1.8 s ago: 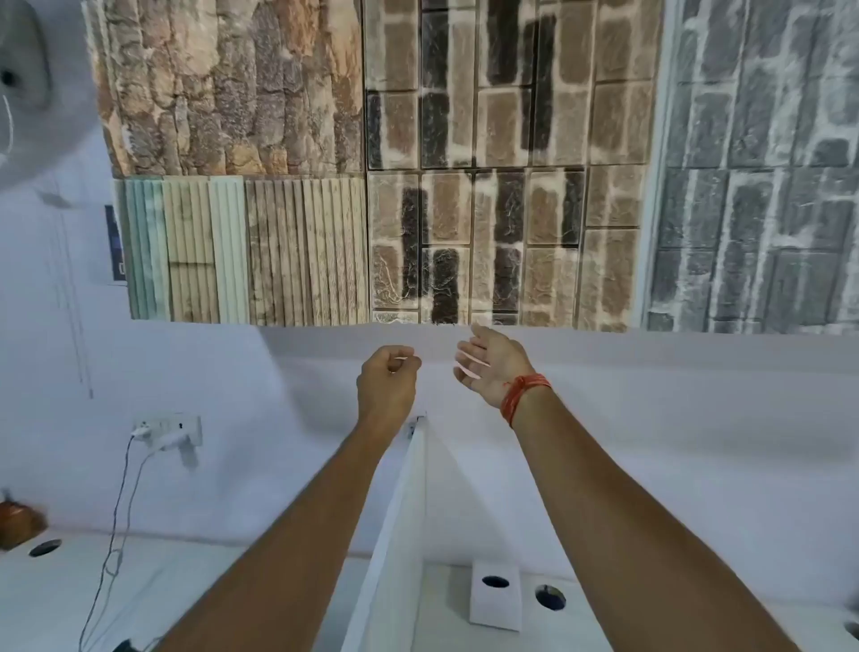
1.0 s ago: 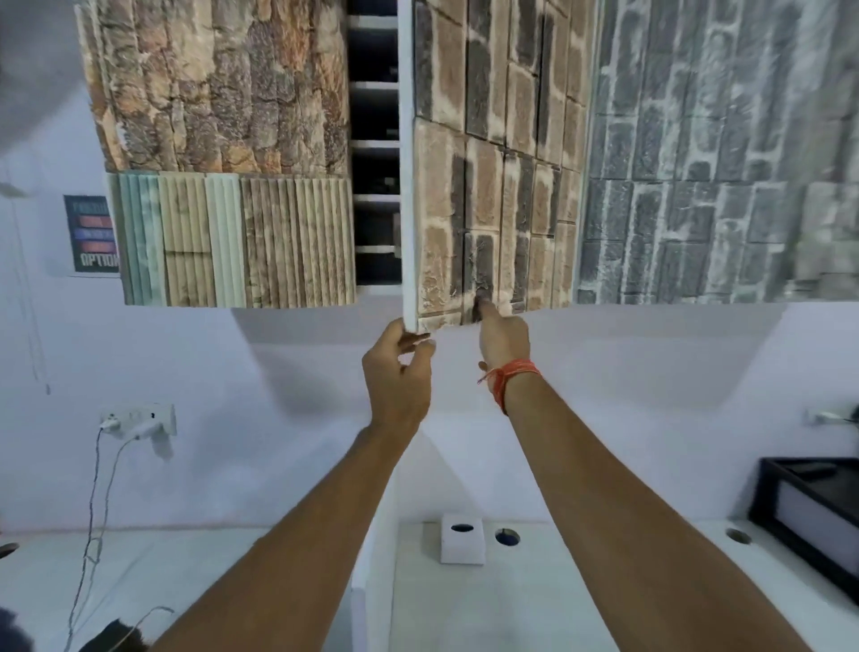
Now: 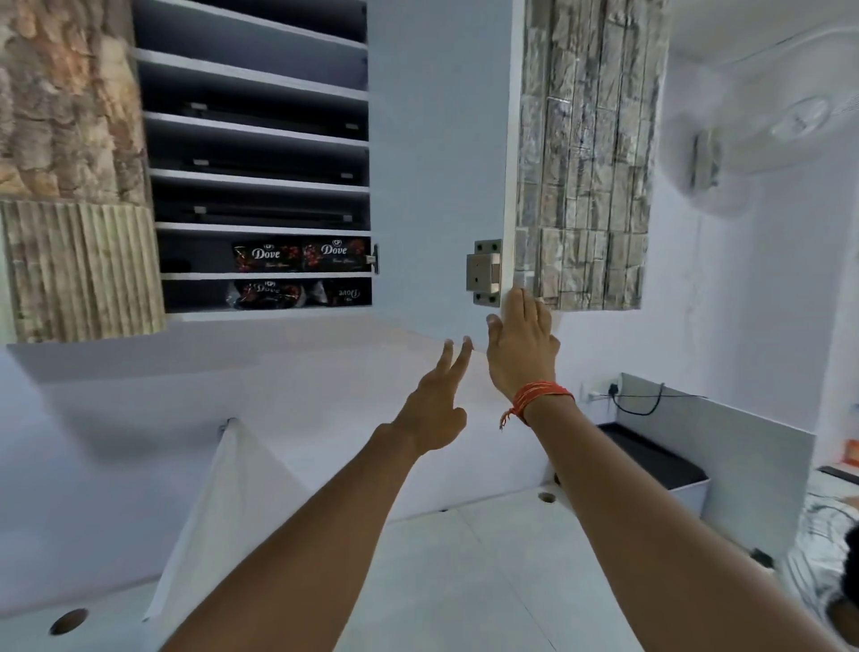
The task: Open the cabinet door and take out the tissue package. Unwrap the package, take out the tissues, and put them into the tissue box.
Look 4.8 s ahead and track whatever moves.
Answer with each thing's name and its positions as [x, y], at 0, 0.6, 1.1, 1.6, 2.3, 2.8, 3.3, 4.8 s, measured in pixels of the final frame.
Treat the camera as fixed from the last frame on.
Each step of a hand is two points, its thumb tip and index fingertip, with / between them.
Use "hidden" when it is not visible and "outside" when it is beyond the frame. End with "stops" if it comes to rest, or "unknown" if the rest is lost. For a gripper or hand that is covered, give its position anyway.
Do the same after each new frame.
brown brick-patterned cabinet door: [443, 168] [462, 227] [462, 227] [462, 227] [462, 227] hidden hidden hidden
black and clear plastic tissue package: [268, 293] [268, 293] [259, 292] [264, 299] [296, 427] [301, 525] [303, 573] [285, 609]
stack of white tissues: hidden hidden hidden hidden [309, 406] [311, 509] [312, 559] [337, 570]
left hand: [459, 411]/[471, 337] [276, 344]/[262, 314] [235, 313]/[236, 304] [229, 317]/[221, 292] [260, 442]/[277, 451] [299, 540]/[301, 534] [286, 612]/[289, 598] [277, 620]/[245, 622]
right hand: [498, 319]/[511, 294] [301, 314]/[307, 303] [270, 300]/[286, 293] [267, 317]/[283, 291] [318, 440]/[315, 438] [312, 571]/[313, 554] [325, 549]/[325, 549] [342, 570]/[346, 569]

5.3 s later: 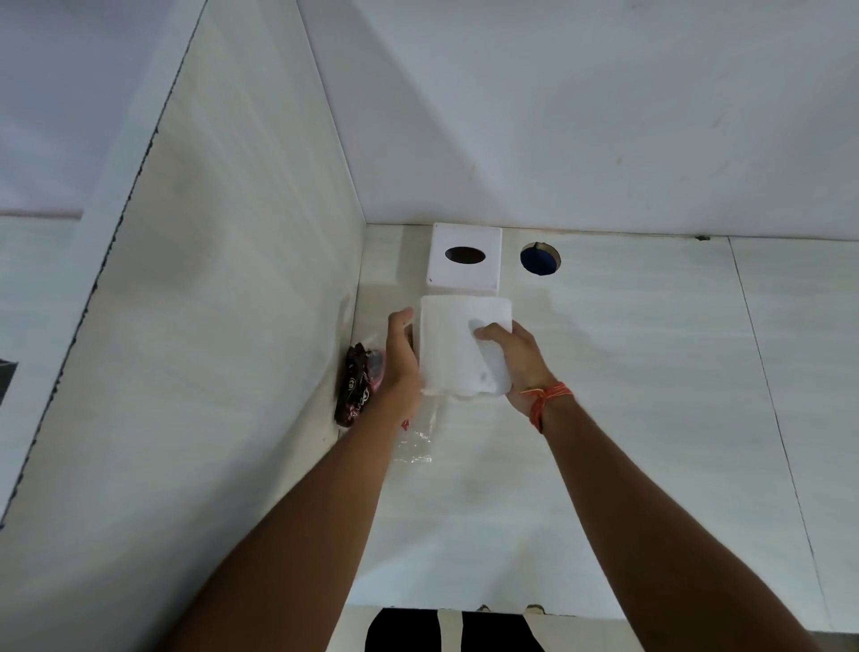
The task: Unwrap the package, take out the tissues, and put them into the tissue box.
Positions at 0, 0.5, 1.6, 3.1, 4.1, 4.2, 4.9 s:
stack of white tissues: [464, 345] [449, 347] [444, 383] [444, 383] [450, 385] [454, 385] [453, 374]
white tissue box: [464, 259] [464, 259] [472, 293] [522, 299] [535, 355] [540, 358] [484, 417]
gray square tissue box lid: hidden hidden [447, 300] [415, 276] [402, 295] stops
left hand: [413, 311]/[440, 329] [433, 338]/[431, 338] [454, 288]/[426, 289] [451, 278]/[392, 284] [470, 396]/[425, 392] [466, 395]/[429, 389] [462, 392]/[463, 361]
right hand: [474, 332]/[470, 323] [454, 339]/[473, 321] [490, 291]/[486, 295] [556, 292]/[536, 297] [572, 351]/[551, 357] [577, 355]/[556, 358] [516, 404]/[503, 409]

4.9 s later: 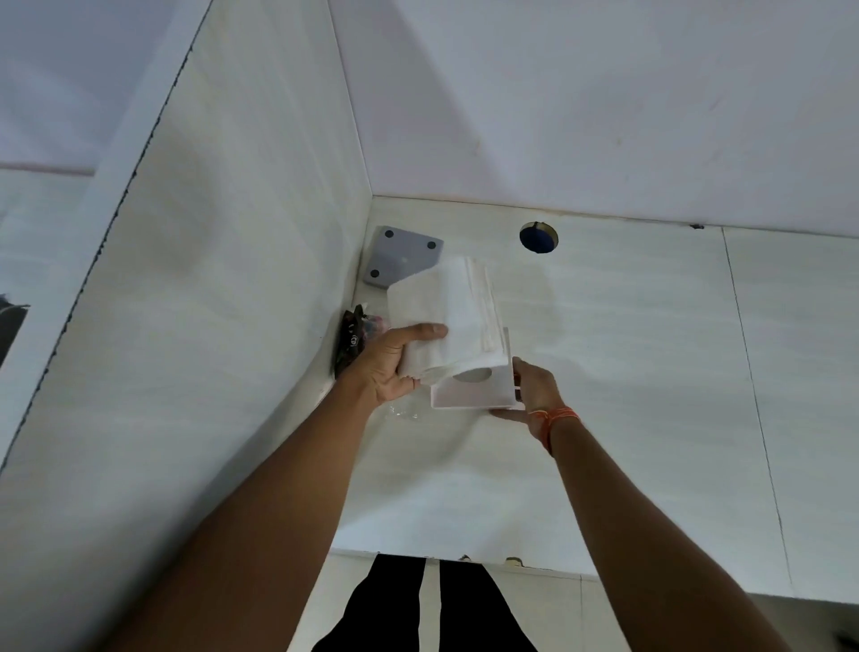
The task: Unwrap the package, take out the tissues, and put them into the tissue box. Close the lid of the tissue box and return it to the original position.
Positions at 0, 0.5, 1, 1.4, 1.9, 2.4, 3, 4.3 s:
stack of white tissues: [446, 319] [467, 348] [484, 366] [481, 368] [474, 371] [477, 370] [477, 370] hidden
white tissue box: [475, 379] [482, 395] [480, 374] [480, 374] [480, 374] [480, 374] [480, 374] [483, 380]
gray square tissue box lid: [403, 257] [403, 257] [403, 257] [403, 257] [403, 257] [407, 256] [465, 285] [481, 372]
left hand: [454, 339]/[457, 317] [479, 366]/[472, 341] [451, 358]/[448, 378] [458, 361]/[433, 359] [471, 389]/[459, 352] [409, 268]/[396, 252] [426, 305]/[436, 298] [451, 395]/[444, 388]
right hand: [506, 367]/[494, 373] [534, 306]/[489, 329] [517, 356]/[522, 350] [504, 361]/[521, 353] [479, 382]/[476, 346] [448, 296]/[453, 286] [498, 312]/[502, 295] [512, 377]/[524, 367]

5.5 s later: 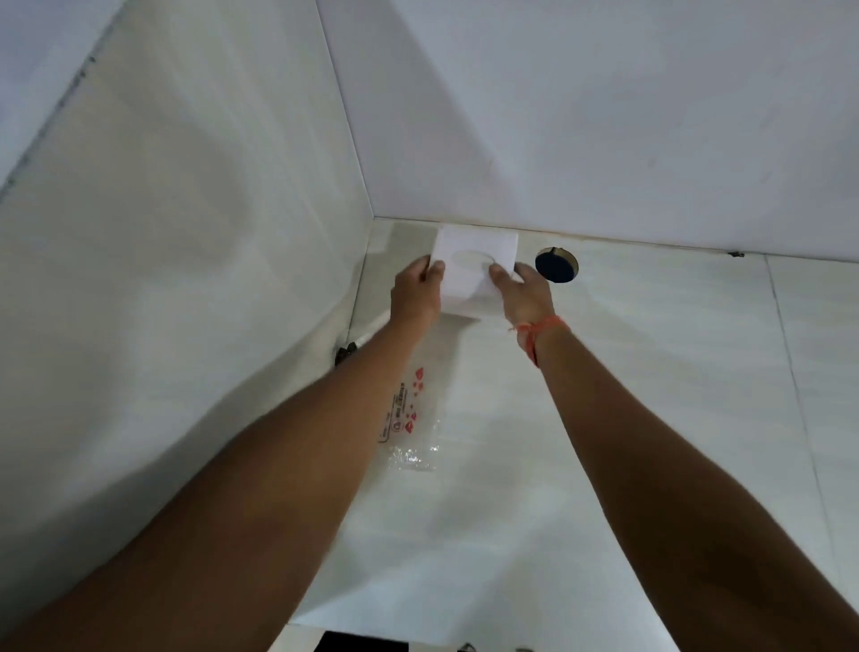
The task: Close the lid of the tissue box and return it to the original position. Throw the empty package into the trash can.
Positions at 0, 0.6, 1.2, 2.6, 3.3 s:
black and clear plastic tissue package: [403, 410] [395, 425] [471, 411] outside [671, 607]
left hand: [438, 264]/[442, 270] [384, 377]/[385, 369] [415, 406]/[423, 394] outside [667, 599]/[671, 586]
right hand: [491, 263]/[490, 269] [475, 418]/[497, 431] [513, 433]/[511, 411] outside [687, 632]/[691, 605]

